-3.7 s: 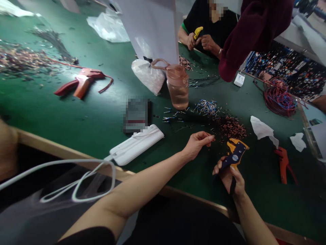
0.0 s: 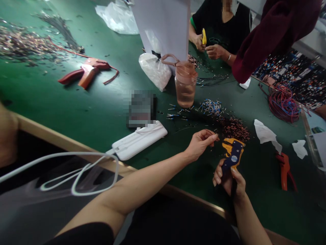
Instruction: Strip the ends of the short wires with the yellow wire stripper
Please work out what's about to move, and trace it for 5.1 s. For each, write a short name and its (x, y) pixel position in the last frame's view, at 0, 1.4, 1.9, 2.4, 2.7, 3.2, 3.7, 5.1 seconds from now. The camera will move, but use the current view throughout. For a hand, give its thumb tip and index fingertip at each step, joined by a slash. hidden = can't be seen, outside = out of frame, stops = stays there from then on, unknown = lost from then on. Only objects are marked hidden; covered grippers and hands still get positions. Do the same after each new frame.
left hand: (220, 135)/(215, 139) (221, 137)/(215, 140) (221, 138)/(216, 140) (220, 136)/(214, 139) (224, 145)/(219, 145) (226, 150)/(222, 151) stops
right hand: (231, 169)/(221, 165) (222, 173)/(216, 167) (222, 170)/(219, 170) (227, 165)/(222, 157) (223, 166)/(220, 158) (220, 166)/(216, 165) (221, 164)/(217, 168) (220, 164)/(216, 165)

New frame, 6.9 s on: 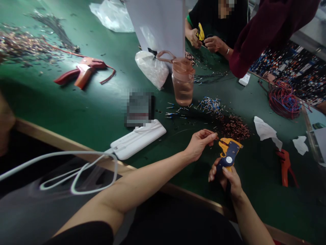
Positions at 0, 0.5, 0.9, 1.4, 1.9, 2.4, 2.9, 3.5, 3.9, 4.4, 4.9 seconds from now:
left hand: (218, 135)/(214, 137) (219, 135)/(215, 137) (220, 135)/(215, 136) (226, 149)/(223, 149) (227, 152)/(224, 154) (227, 150)/(223, 150) (220, 136)/(216, 139) (220, 137)/(216, 138) (221, 138)/(217, 140) (219, 134)/(215, 137) (221, 138)/(216, 138)
right hand: (223, 169)/(216, 164) (223, 166)/(219, 167) (226, 163)/(220, 156) (220, 164)/(216, 162) (220, 163)/(216, 169) (222, 161)/(220, 167) (228, 164)/(221, 158) (223, 168)/(217, 166) (222, 171)/(218, 170) (229, 166)/(221, 160) (223, 165)/(219, 158)

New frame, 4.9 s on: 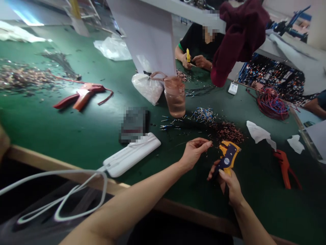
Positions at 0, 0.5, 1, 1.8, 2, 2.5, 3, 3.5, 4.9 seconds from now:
left hand: (214, 143)/(210, 144) (218, 151)/(214, 151) (218, 155)/(217, 155) (220, 155)/(217, 155) (218, 152)/(216, 153) (219, 157)/(218, 158) (220, 159)/(219, 160) (217, 150)/(214, 150) (215, 144)/(210, 146)
right hand: (219, 170)/(215, 164) (220, 170)/(216, 164) (218, 170)/(215, 166) (222, 167)/(220, 170) (218, 170)/(216, 166) (217, 171)/(215, 169) (216, 168)/(215, 178) (223, 168)/(218, 166) (221, 172)/(215, 173)

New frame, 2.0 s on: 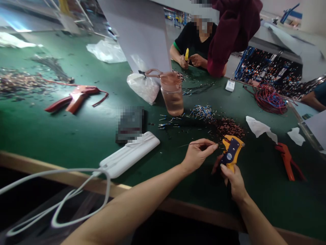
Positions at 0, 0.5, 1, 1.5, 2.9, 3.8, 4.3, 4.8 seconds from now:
left hand: (219, 146)/(217, 148) (221, 151)/(219, 152) (222, 153)/(221, 154) (218, 144)/(215, 145) (215, 138)/(211, 141) (213, 135)/(209, 139) (218, 145)/(216, 146) (220, 149)/(219, 151)
right hand: (220, 164)/(218, 161) (219, 165)/(217, 164) (218, 163)/(217, 174) (225, 162)/(220, 160) (223, 166)/(217, 168) (223, 162)/(219, 157) (218, 161)/(215, 162) (219, 160)/(216, 165)

